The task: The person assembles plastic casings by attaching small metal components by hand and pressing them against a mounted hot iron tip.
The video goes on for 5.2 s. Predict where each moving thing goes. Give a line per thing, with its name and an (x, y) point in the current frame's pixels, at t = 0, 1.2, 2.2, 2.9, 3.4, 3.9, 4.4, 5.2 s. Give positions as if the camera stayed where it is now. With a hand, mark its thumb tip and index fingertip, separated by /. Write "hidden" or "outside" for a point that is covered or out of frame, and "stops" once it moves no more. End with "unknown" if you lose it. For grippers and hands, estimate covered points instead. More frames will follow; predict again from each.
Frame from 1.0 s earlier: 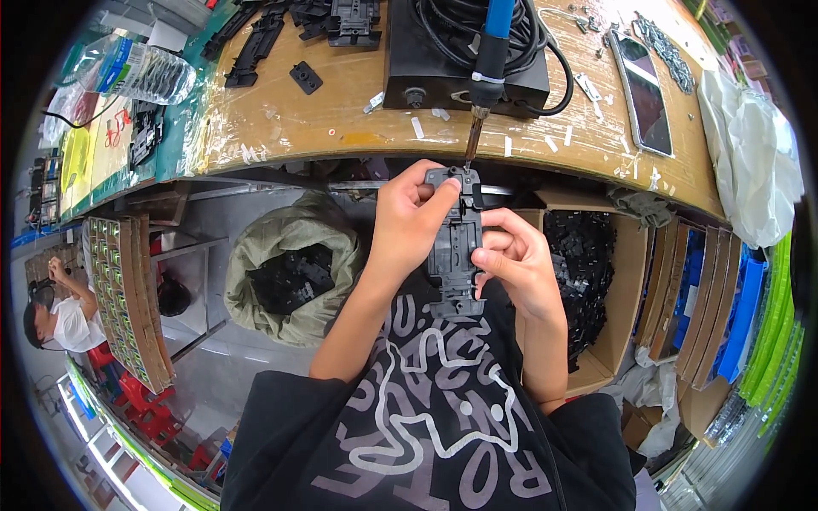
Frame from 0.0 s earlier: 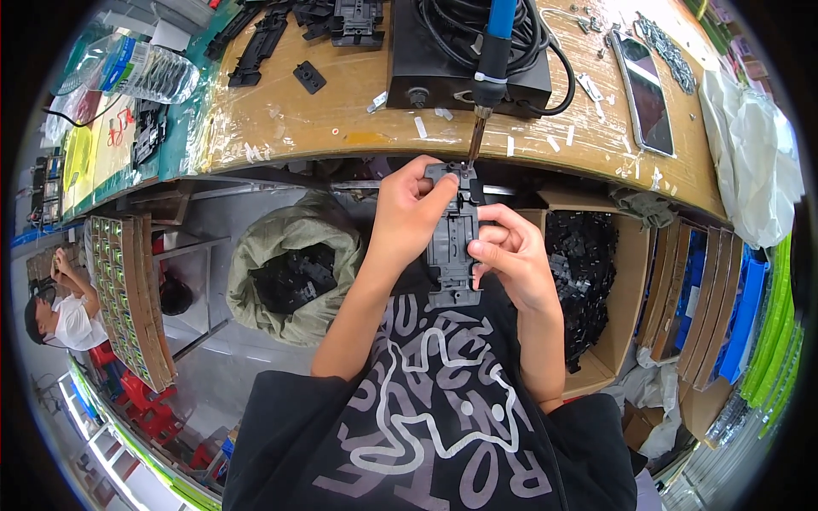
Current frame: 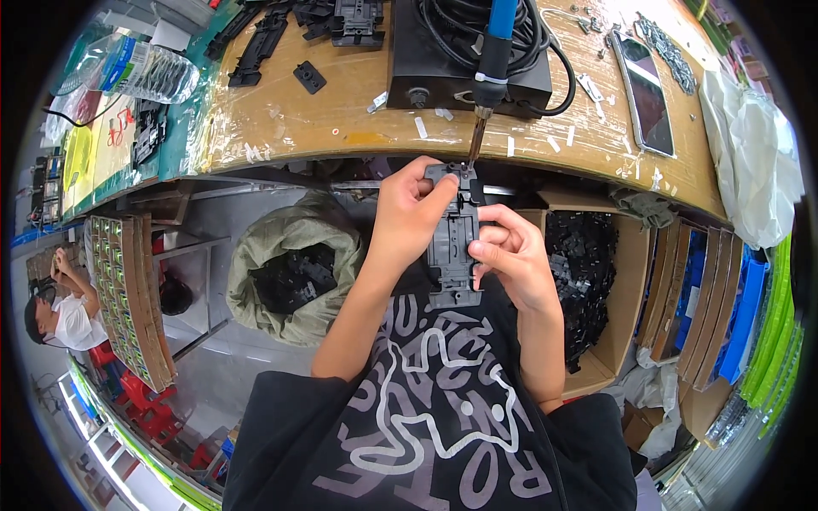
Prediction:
black plastic casing: (258, 50) (258, 50) (258, 50) (253, 49) (211, 107) (362, 159) (499, 227) (494, 243)
small metal component: hidden hidden hidden hidden hidden hidden (550, 173) (533, 198)
left hand: (455, 179)/(453, 182) (456, 173)/(459, 168) (249, 58)/(227, 54) (243, 69)/(231, 51) (189, 127)/(213, 108) (386, 198)/(385, 165) (501, 260)/(501, 238) (491, 272)/(488, 248)
right hand: (473, 247)/(469, 222) (482, 240)/(473, 215) (589, 269)/(591, 268) (692, 114)/(695, 106) (676, 90)/(678, 86) (689, 86)/(687, 81) (554, 186)/(564, 167) (535, 207)/(547, 189)

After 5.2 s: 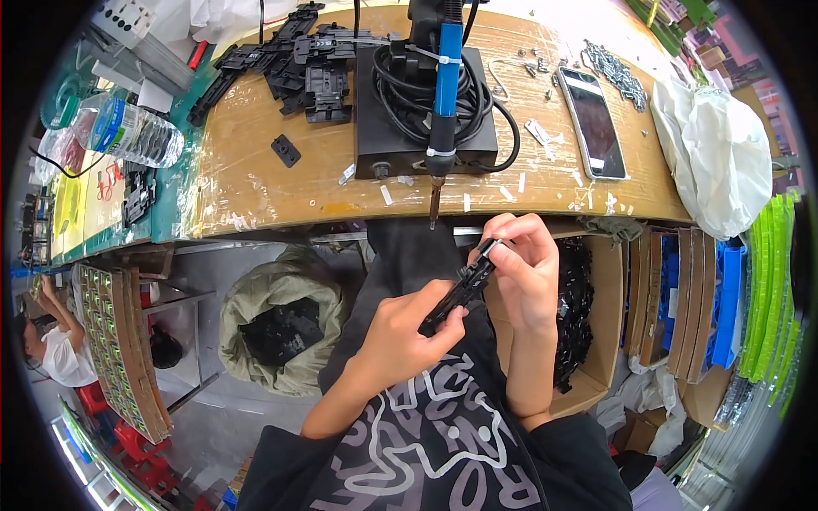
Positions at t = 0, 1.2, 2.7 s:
black plastic casing: (460, 289) (424, 295) (428, 281)
left hand: (461, 314)/(456, 293) (430, 261)/(422, 253) (426, 247)/(425, 231)
right hand: (492, 254)/(501, 236) (448, 316)/(441, 284) (445, 309)/(447, 275)

